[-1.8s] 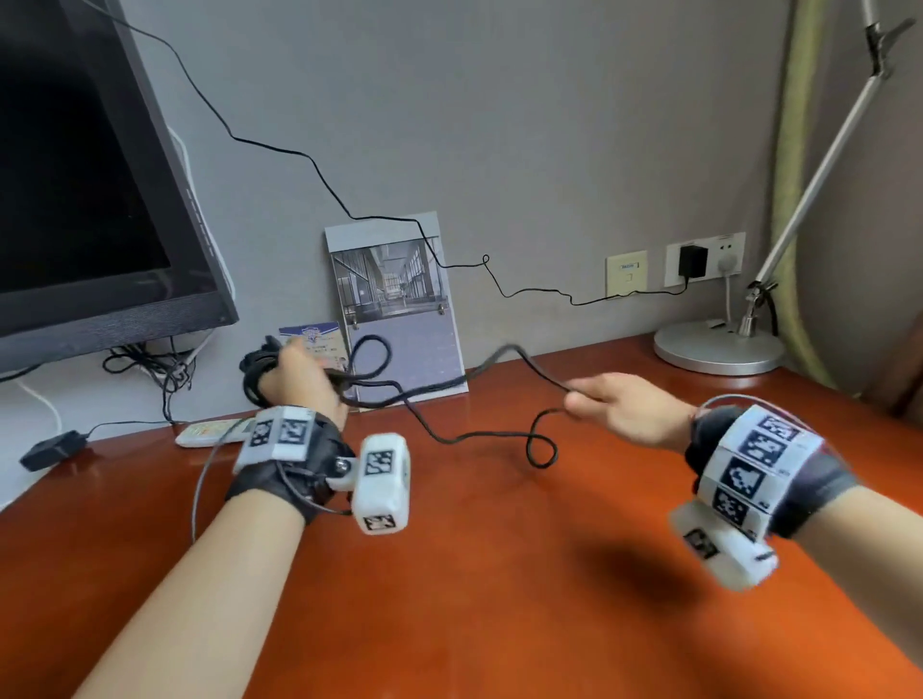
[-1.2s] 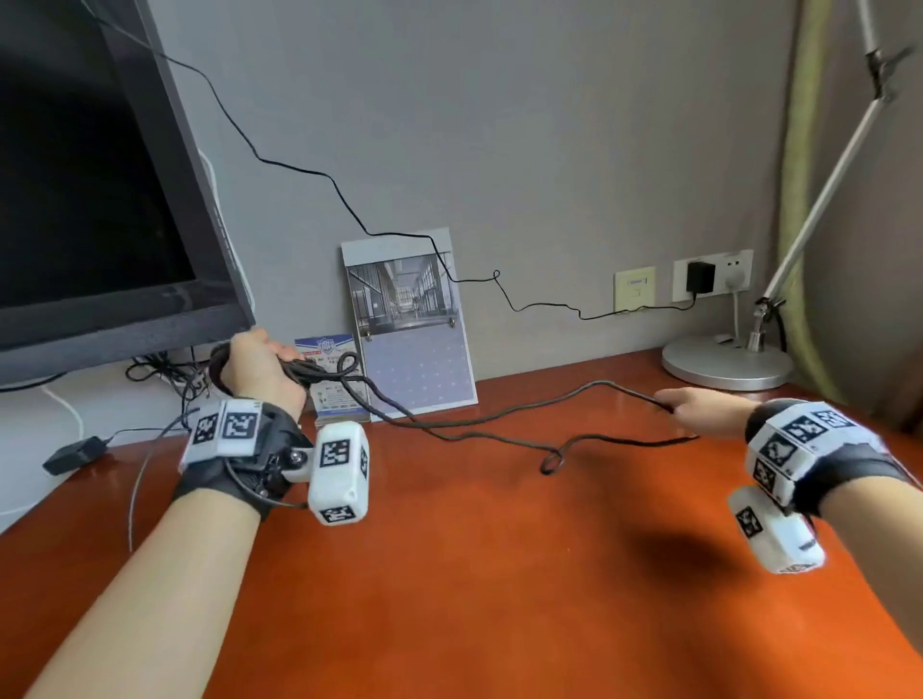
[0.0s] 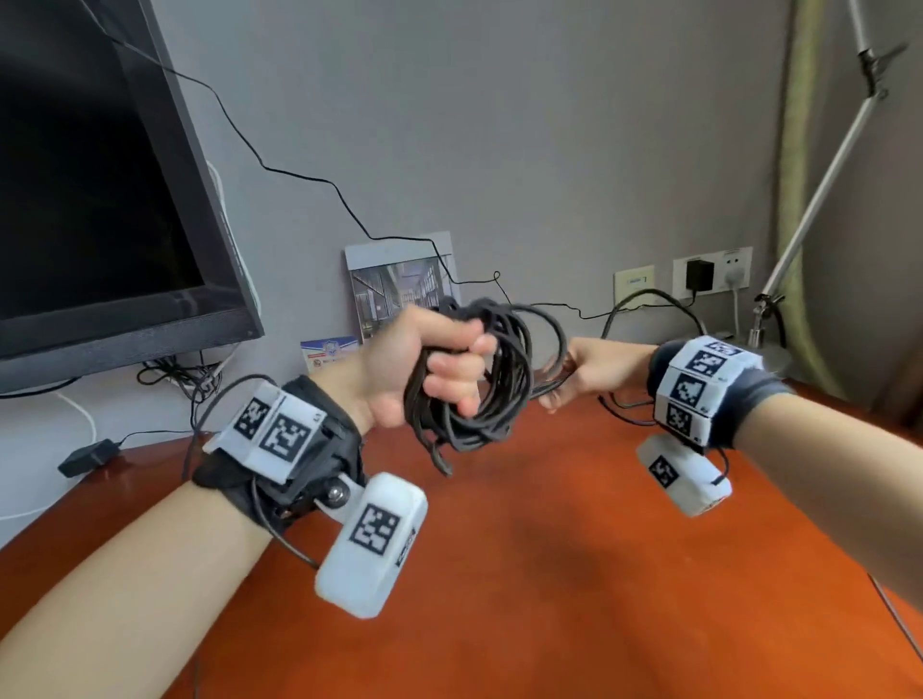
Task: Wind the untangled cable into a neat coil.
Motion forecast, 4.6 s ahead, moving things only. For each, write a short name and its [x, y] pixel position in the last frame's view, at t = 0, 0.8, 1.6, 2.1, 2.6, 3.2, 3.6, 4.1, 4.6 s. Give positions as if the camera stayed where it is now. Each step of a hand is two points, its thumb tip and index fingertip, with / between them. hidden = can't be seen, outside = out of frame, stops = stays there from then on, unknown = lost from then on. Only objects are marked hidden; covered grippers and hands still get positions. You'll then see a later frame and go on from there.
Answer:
black braided cable: [483, 375] [512, 479] [517, 550] [538, 584] [565, 627] [453, 438] [538, 567] [546, 578] [533, 602]
left hand: [502, 351]/[476, 351] [525, 473]/[514, 480] [518, 537]/[499, 536] unknown
right hand: [542, 409]/[543, 409] [522, 462]/[512, 451] [576, 540]/[497, 454] [546, 522]/[462, 483] [510, 574]/[524, 609] [557, 506]/[522, 503] [587, 478]/[584, 505] [575, 544]/[547, 509] [544, 581]/[503, 463]

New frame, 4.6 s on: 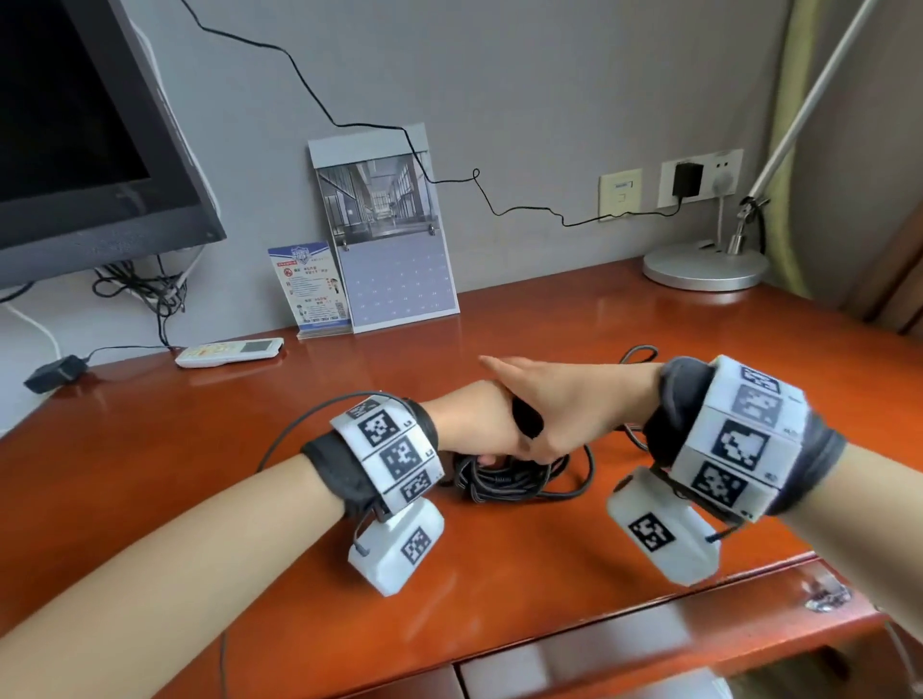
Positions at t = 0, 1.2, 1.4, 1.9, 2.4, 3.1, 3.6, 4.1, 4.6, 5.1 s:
black braided cable: [508, 473] [462, 347] [484, 391] [481, 437] [501, 346] [434, 337] [446, 352] [432, 318] [435, 350] [462, 363]
left hand: [528, 444]/[517, 445] [454, 341]/[426, 350] [481, 376]/[446, 378] [480, 431]/[464, 428] [506, 367]/[488, 351] [410, 346]/[401, 335] [422, 329]/[427, 325] [422, 332]/[424, 321] [413, 361]/[411, 355] [438, 345]/[436, 339]
right hand: [519, 453]/[481, 352] [503, 431]/[461, 411] [539, 401]/[528, 431] [498, 466]/[519, 470] [509, 366]/[532, 376] [544, 406]/[556, 408] [518, 386]/[542, 380] [557, 349]/[565, 343] [587, 349]/[553, 352] [528, 322]/[557, 328]

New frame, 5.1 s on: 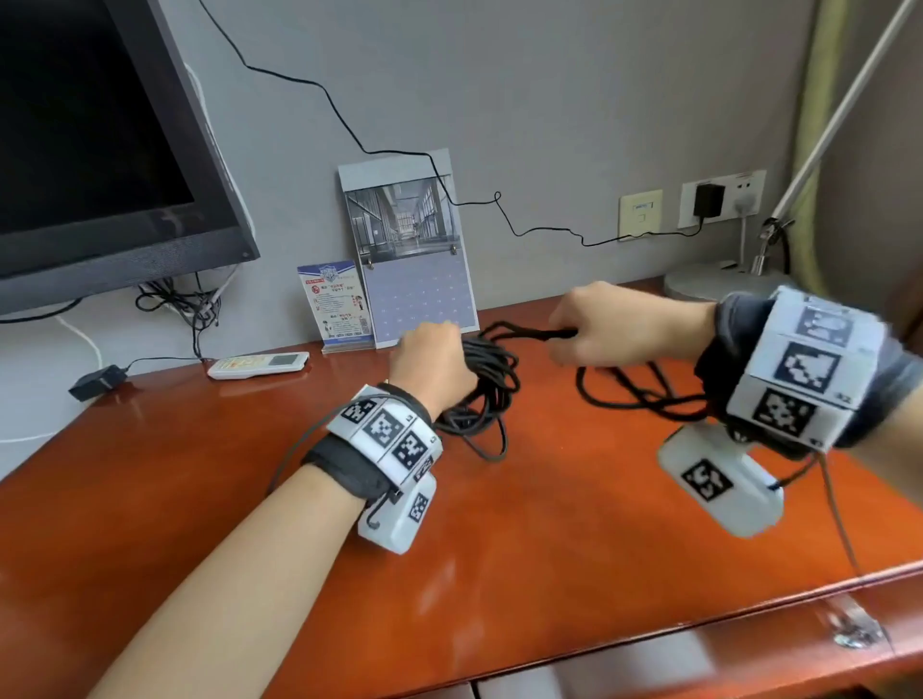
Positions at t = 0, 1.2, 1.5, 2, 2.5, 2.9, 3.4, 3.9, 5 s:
black braided cable: [483, 382] [576, 546] [529, 406] [506, 231] [520, 292] [499, 363] [555, 274] [485, 300] [521, 418]
left hand: [459, 363]/[458, 358] [523, 541]/[538, 508] [491, 420]/[510, 403] [489, 281]/[472, 258] [495, 324]/[485, 310] [495, 334]/[486, 341] [529, 299]/[532, 289] [438, 286]/[451, 287] [501, 399]/[516, 388]
right hand: [548, 343]/[577, 350] [657, 262]/[659, 271] [670, 361]/[633, 293] [519, 383]/[511, 401] [609, 332]/[633, 353] [630, 261]/[587, 273] [532, 338]/[514, 329] [549, 376]/[536, 378] [545, 374]/[573, 379]

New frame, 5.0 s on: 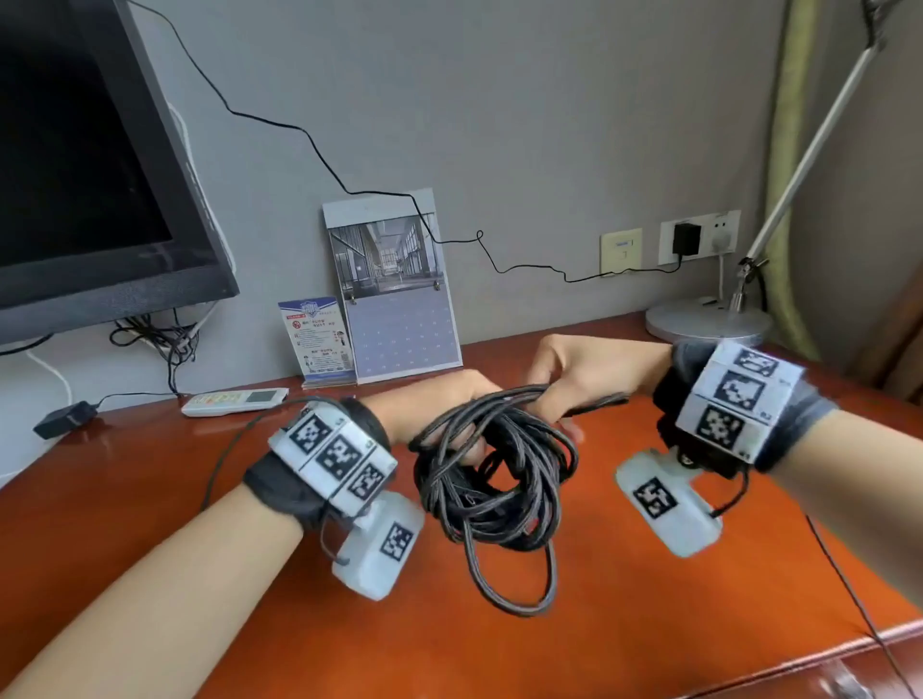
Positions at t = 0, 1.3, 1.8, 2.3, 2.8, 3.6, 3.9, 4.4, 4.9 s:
black braided cable: [495, 473] [423, 352] [437, 387] [465, 377] [496, 421] [486, 467] [489, 465] [480, 461] [483, 456]
left hand: [475, 451]/[489, 441] [422, 356]/[448, 362] [402, 387]/[420, 399] [436, 373]/[442, 358] [475, 415]/[469, 410] [467, 454]/[456, 463] [482, 434]/[464, 453] [471, 423]/[474, 419] [467, 422]/[492, 417]
right hand: [519, 427]/[547, 434] [455, 367]/[475, 406] [497, 398]/[520, 418] [495, 401]/[521, 429] [507, 401]/[519, 413] [484, 437]/[489, 429] [496, 441]/[493, 431] [489, 427]/[481, 420] [486, 416]/[498, 411]

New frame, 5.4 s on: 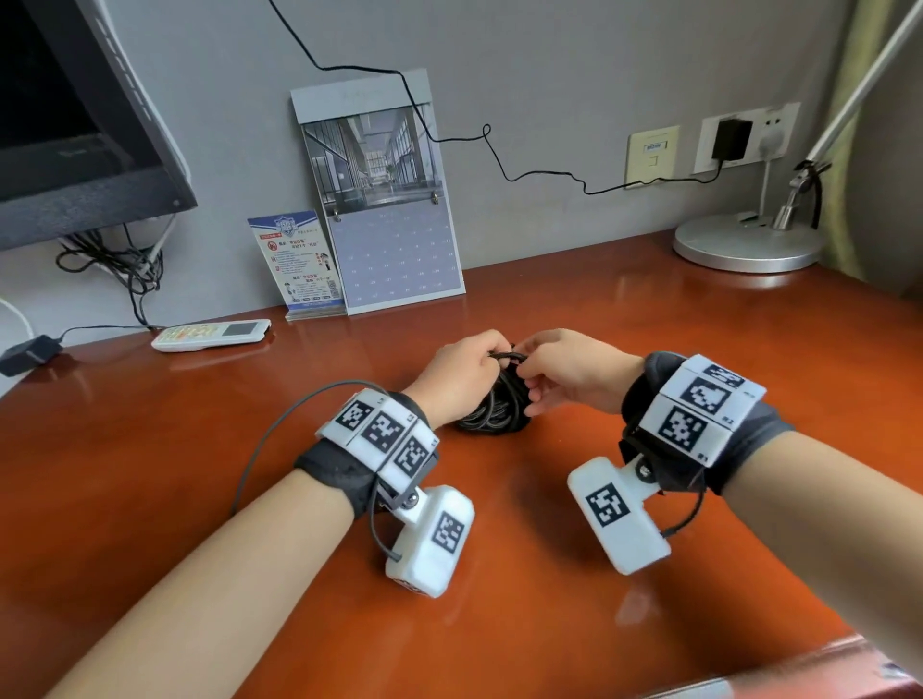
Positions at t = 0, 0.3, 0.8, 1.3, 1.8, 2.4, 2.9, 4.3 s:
black braided cable: [498, 399] [513, 404] [509, 404] [522, 398] [517, 396] [508, 388] [536, 382] [628, 362]
left hand: [487, 350]/[512, 359] [498, 361]/[521, 375] [499, 363]/[511, 373] [519, 377]/[493, 385] [519, 357]/[503, 369] [453, 330]/[473, 329] [512, 380]/[523, 370] [593, 318]/[605, 278]
right hand: [529, 367]/[510, 362] [529, 375]/[525, 391] [513, 368]/[532, 377] [541, 349]/[524, 352] [535, 343]/[524, 338] [525, 388]/[514, 321] [527, 406]/[552, 353] [643, 324]/[612, 376]

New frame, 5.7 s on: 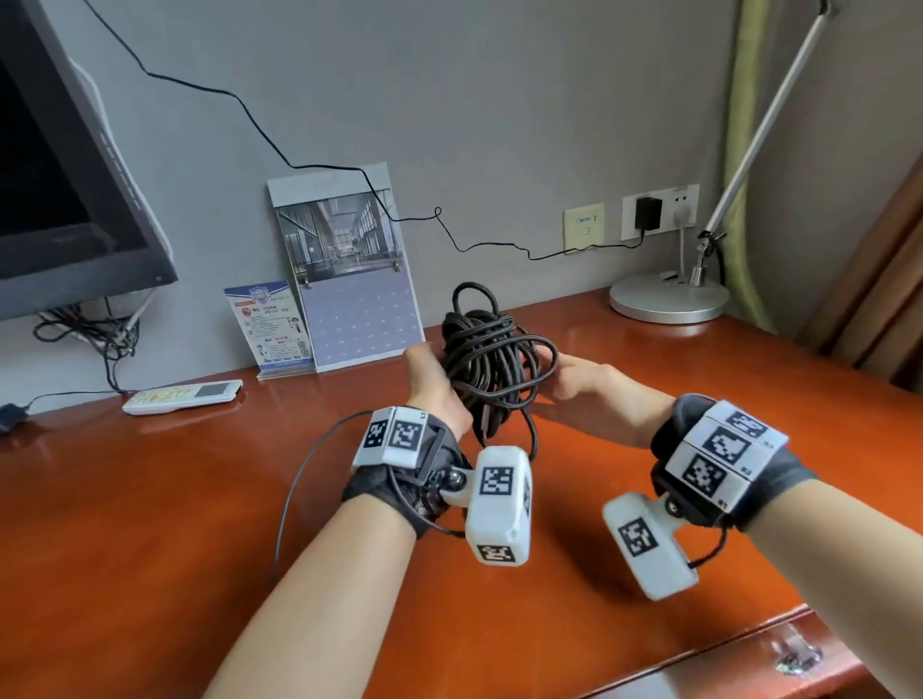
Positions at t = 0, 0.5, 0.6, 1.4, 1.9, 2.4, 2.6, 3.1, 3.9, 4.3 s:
black braided cable: [493, 363] [521, 368] [526, 368] [568, 385] [554, 374] [602, 381] [606, 379] [641, 405] [708, 416] [676, 421]
left hand: [446, 344]/[490, 341] [486, 356]/[519, 353] [495, 352]/[527, 351] [546, 361]/[544, 382] [539, 362]/[543, 369] [589, 374]/[596, 389] [599, 377]/[608, 383] [624, 392]/[617, 398] [691, 413]/[673, 414] [656, 416]/[644, 418]
right hand: [545, 400]/[494, 364] [549, 333]/[555, 369] [559, 335]/[555, 370] [608, 368]/[586, 385] [582, 371]/[562, 383] [617, 383]/[599, 374] [625, 382]/[609, 371] [670, 400]/[665, 406] [904, 575]/[902, 588] [839, 664]/[815, 676]

